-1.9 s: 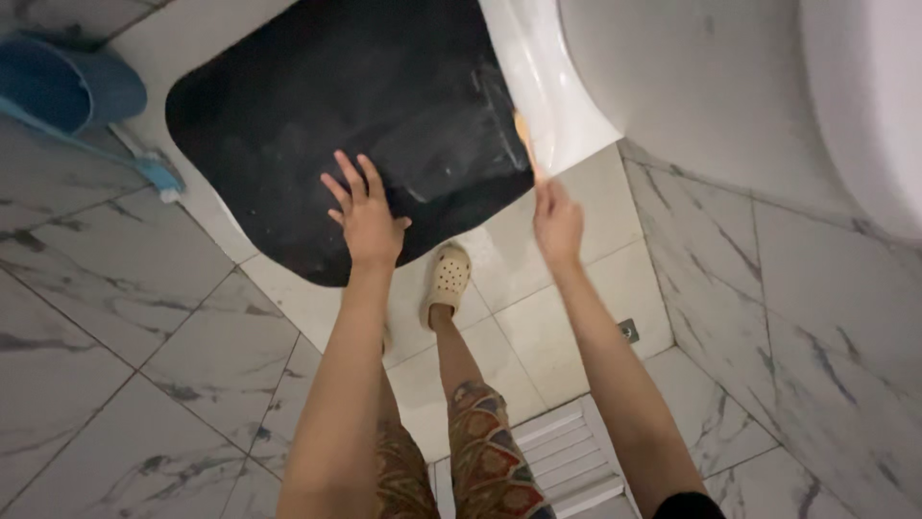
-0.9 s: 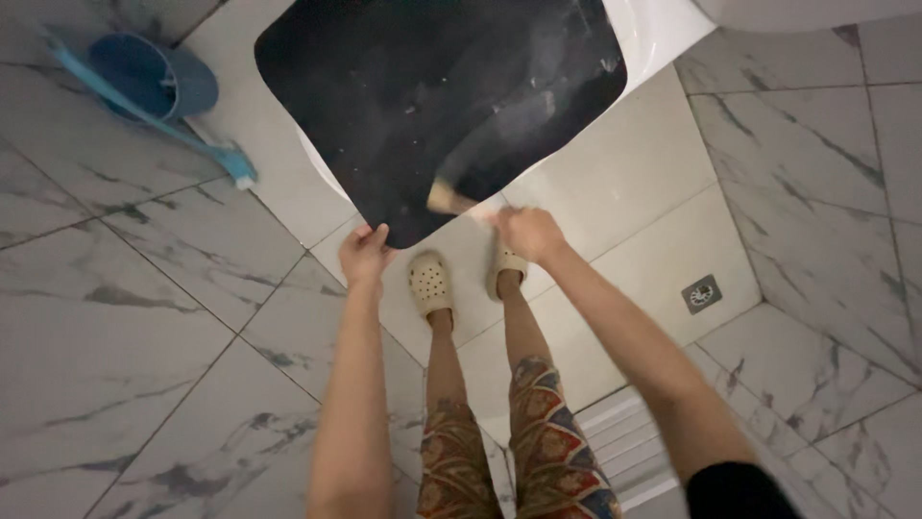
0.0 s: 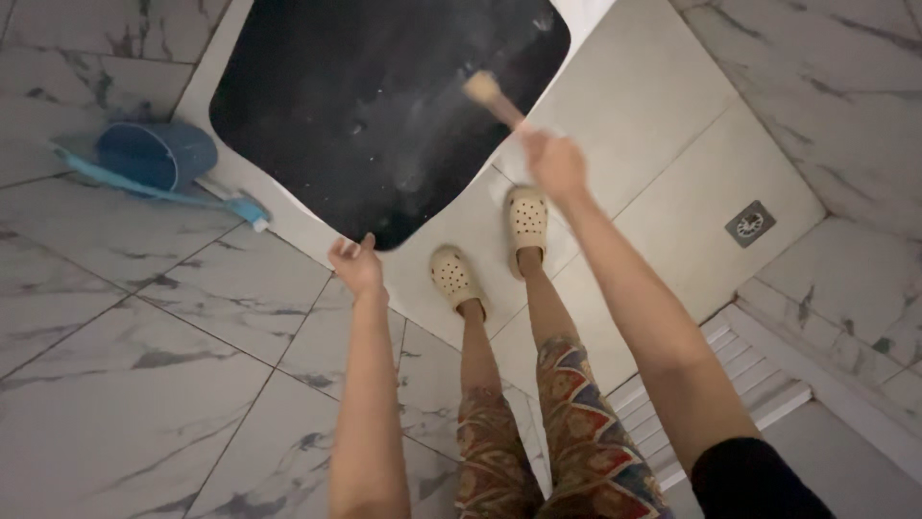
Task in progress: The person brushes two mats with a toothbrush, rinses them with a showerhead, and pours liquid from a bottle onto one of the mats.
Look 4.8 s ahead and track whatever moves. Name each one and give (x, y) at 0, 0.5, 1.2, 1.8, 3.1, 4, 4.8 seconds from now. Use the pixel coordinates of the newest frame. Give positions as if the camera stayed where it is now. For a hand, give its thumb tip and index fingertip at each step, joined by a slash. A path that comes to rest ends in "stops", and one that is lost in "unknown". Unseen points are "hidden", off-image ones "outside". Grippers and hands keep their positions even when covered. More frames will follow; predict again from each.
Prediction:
orange toothbrush: (513, 118) (538, 102) (524, 111) (536, 107) (563, 64) (567, 150) (566, 84)
black mat: (382, 94) (382, 94) (382, 94) (382, 94) (382, 94) (382, 94) (411, 112)
left hand: (372, 239)/(349, 239) (455, 168)/(395, 119) (431, 180)/(388, 125) (429, 181)/(388, 125) (505, 116)/(521, 29) (509, 112)/(522, 25) (393, 244)/(384, 244)
right hand: (524, 131)/(529, 151) (550, 123)/(552, 147) (527, 127)/(513, 159) (535, 120)/(522, 154) (554, 102)/(575, 64) (563, 170)/(573, 151) (566, 88)/(588, 84)

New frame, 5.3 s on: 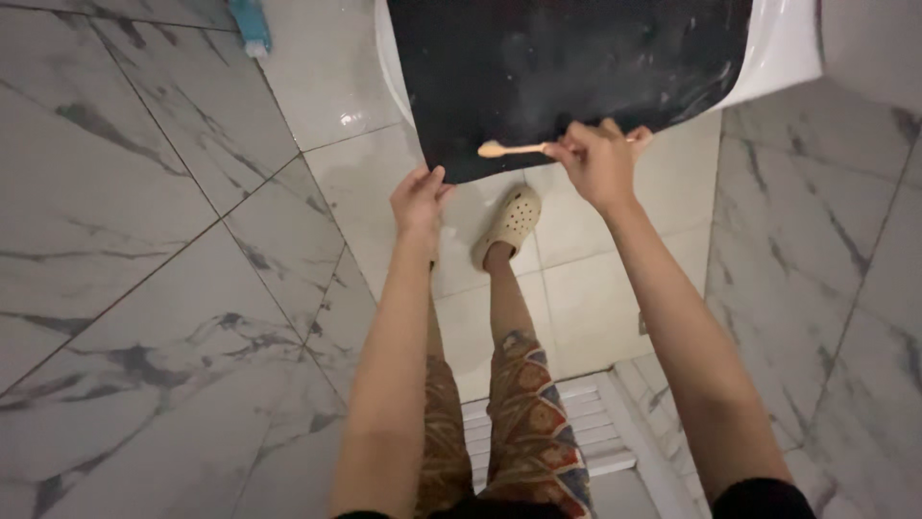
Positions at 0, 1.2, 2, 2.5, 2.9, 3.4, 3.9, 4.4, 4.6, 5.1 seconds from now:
orange toothbrush: (550, 147) (520, 183) (480, 197) (505, 207) (519, 211) (562, 184) (610, 163) (598, 163) (568, 165) (597, 163)
black mat: (555, 50) (548, 51) (522, 58) (518, 49) (520, 38) (536, 3) stops
left hand: (441, 171)/(438, 168) (437, 148)/(457, 146) (428, 151)/(449, 147) (425, 152)/(451, 147) (426, 151)/(448, 147) (484, 137)/(483, 57) (506, 145)/(523, 56) stops
right hand: (543, 149)/(570, 156) (513, 198)/(514, 205) (487, 212)/(491, 224) (502, 219)/(506, 226) (527, 223)/(536, 234) (566, 203)/(565, 207) (614, 176)/(608, 189) (596, 175)/(592, 189) (578, 177)/(580, 188) (594, 179)/(596, 192)

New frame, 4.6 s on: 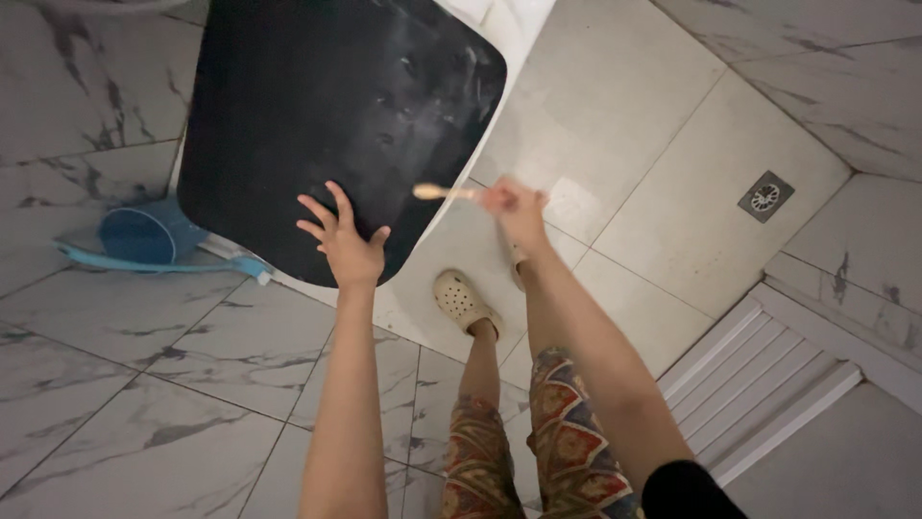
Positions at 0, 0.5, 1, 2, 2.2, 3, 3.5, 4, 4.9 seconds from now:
orange toothbrush: (467, 195) (491, 169) (466, 217) (739, 168) (750, 210) outside hidden hidden hidden
left hand: (389, 234)/(333, 180) (391, 237)/(333, 183) (388, 235)/(330, 180) (483, 303)/(484, 294) (584, 280)/(579, 270) outside outside outside unknown
right hand: (484, 195)/(493, 201) (501, 182)/(513, 190) (481, 226)/(487, 228) (756, 218)/(712, 220) (797, 253)/(749, 223) (888, 235)/(917, 170) (889, 189)/(879, 137) (915, 165)/(901, 126) unknown

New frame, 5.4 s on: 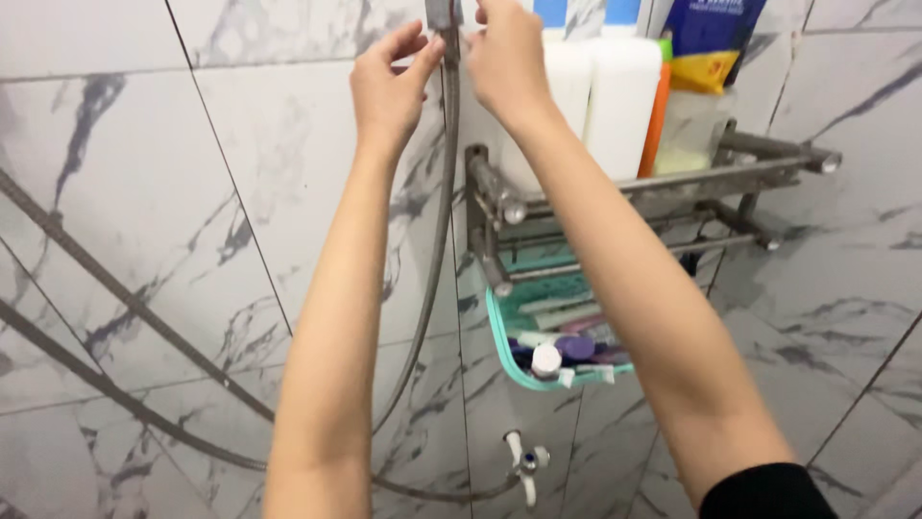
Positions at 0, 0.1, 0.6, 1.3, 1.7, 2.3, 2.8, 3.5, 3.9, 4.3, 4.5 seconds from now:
chrome showerhead: (441, 12) outside (439, 4) (196, 46) (256, 418) outside outside outside outside outside outside
left hand: (439, 49)/(417, 28) (443, 19)/(428, 7) outside (374, 72)/(366, 50) (392, 351)/(379, 328) outside outside outside outside outside outside
right hand: (475, 26)/(476, 10) (453, 27)/outside (442, 5)/(440, 0) (408, 88)/(379, 42) (441, 357)/(413, 327) (544, 440)/(543, 465) (547, 436)/(540, 458) (546, 437)/(529, 450) outside outside outside

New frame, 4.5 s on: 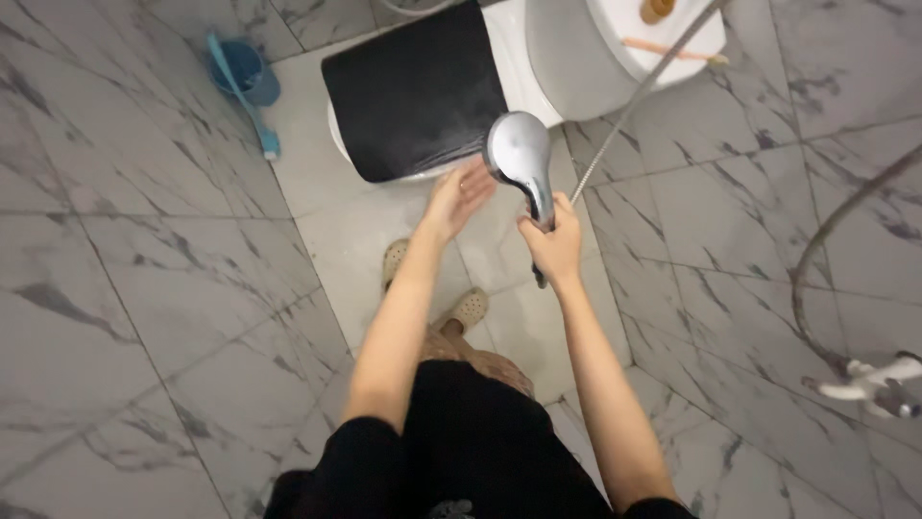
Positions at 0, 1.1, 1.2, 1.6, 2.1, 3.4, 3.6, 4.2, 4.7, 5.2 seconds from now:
chrome showerhead: (530, 176) (472, 164) (463, 167) (426, 185) (409, 179) (449, 126) (485, 139) (554, 174) (570, 157) (569, 154)
left hand: (469, 167)/(482, 161) (438, 180)/(461, 175) (447, 193)/(460, 189) (424, 197)/(428, 201) (407, 196)/(411, 199) (471, 153)/(470, 150) (485, 165)/(495, 168) (396, 180)/(386, 176) (371, 177)/(348, 180) (376, 181)/(359, 179)
right hand: (523, 220)/(530, 210) (452, 197)/(460, 195) (449, 201)/(454, 197) (478, 192)/(461, 192) (402, 113)/(408, 136) (445, 195)/(471, 164) (469, 198)/(507, 175) (528, 198)/(531, 210) (540, 184)/(543, 193) (539, 184)/(540, 191)

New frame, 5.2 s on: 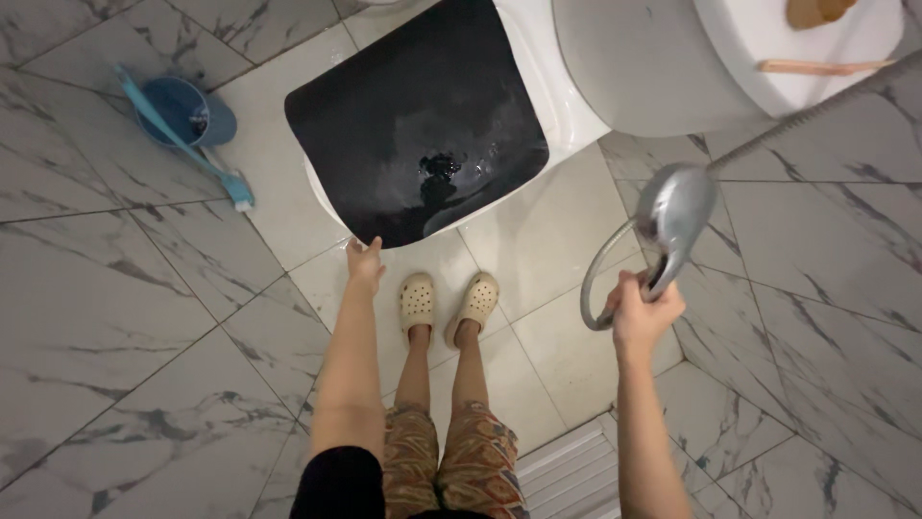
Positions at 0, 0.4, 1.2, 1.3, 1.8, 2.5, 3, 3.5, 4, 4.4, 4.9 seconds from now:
black mat: (416, 125) (422, 131) (418, 136) (417, 136) (415, 144) (400, 166) (399, 173) stops
chrome showerhead: (673, 231) (598, 264) (495, 283) (493, 283) (485, 301) (494, 291) (484, 279) (563, 233) (604, 210) (611, 185) (621, 173)
left hand: (380, 238)/(357, 234) (384, 230)/(361, 228) (379, 226)/(380, 217) (377, 225)/(380, 216) (395, 243)/(402, 234) (400, 271)/(401, 267) (373, 259)/(376, 261) (368, 265)/(370, 267) stops
right hand: (629, 273)/(633, 286) (574, 302)/(581, 312) (486, 324)/(495, 334) (486, 325)/(494, 334) (488, 337)/(496, 335) (489, 332)/(499, 339) (479, 319)/(485, 317) (539, 282)/(547, 293) (577, 260)/(585, 270) (586, 238)/(591, 249) (591, 227)/(598, 241)

